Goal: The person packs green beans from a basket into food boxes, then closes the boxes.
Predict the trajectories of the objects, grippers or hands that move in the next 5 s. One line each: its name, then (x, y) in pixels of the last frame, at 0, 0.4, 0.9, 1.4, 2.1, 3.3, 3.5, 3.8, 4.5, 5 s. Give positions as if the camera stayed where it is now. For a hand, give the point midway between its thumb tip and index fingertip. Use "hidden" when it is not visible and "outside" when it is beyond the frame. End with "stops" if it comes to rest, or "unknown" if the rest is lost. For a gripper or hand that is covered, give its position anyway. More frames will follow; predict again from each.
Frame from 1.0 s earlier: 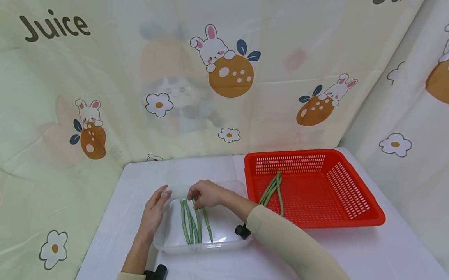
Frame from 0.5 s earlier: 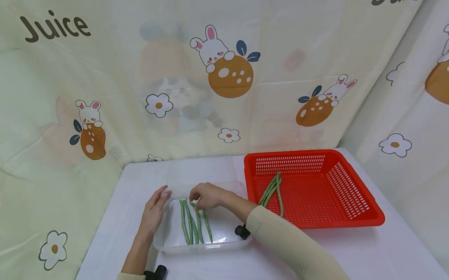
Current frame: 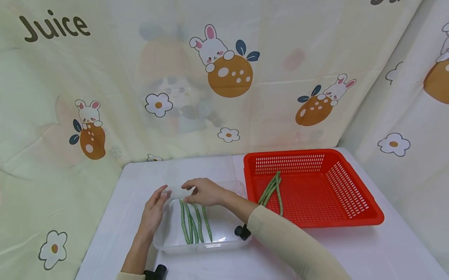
right hand: (192, 193) (193, 180) (204, 172) (209, 166) (225, 161) (247, 160) (249, 160) (253, 160) (260, 159) (264, 161)

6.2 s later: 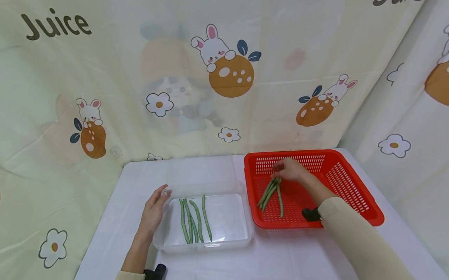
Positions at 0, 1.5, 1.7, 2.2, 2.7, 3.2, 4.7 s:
green bean: (280, 197) (279, 196) (278, 195) (276, 192) (272, 186) (264, 181) (234, 180)
right hand: (277, 171) (280, 174) (278, 174) (274, 171) (268, 163) (259, 160) (229, 158)

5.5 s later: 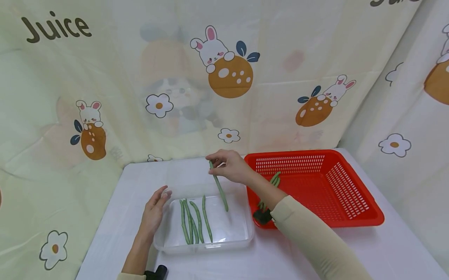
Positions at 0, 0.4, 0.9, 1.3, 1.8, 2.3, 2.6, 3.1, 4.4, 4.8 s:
green bean: (219, 186) (213, 189) (208, 195) (203, 200) (199, 209) (201, 217) stops
right hand: (215, 165) (209, 168) (203, 173) (201, 179) (201, 189) (202, 196) (203, 198) (203, 194) (216, 163) (223, 162)

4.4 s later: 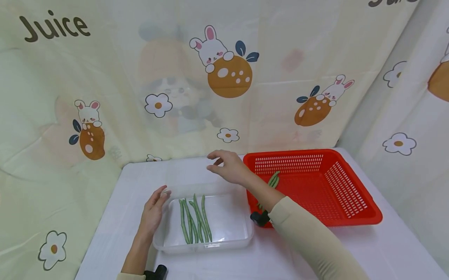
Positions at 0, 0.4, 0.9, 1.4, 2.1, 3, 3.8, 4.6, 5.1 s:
right hand: (215, 163) (222, 161) (235, 158) (243, 159) (253, 160) (268, 168) (273, 176) (273, 174) (268, 166)

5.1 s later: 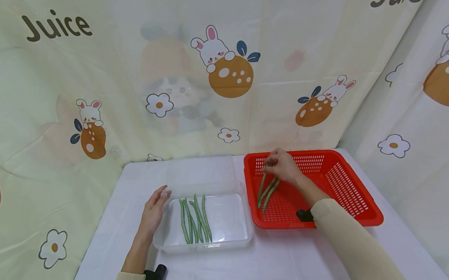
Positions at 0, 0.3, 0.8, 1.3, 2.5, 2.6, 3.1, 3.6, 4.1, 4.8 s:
green bean: (263, 183) (263, 180) (257, 175) (249, 171) (216, 181) (213, 182) (204, 193) (200, 205) (201, 216) (198, 219)
right hand: (269, 167) (267, 162) (260, 155) (249, 150) (216, 159) (213, 160) (204, 172) (202, 184) (205, 200) (208, 185)

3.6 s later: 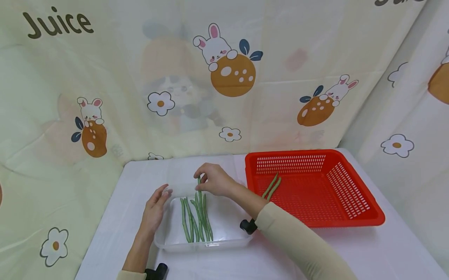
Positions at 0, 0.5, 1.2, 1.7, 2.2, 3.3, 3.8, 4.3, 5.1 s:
green bean: (201, 204) (202, 215) (200, 218) stops
right hand: (204, 183) (206, 199) (209, 184) (223, 169) (242, 161) (268, 164) (271, 172) (275, 176) (275, 176)

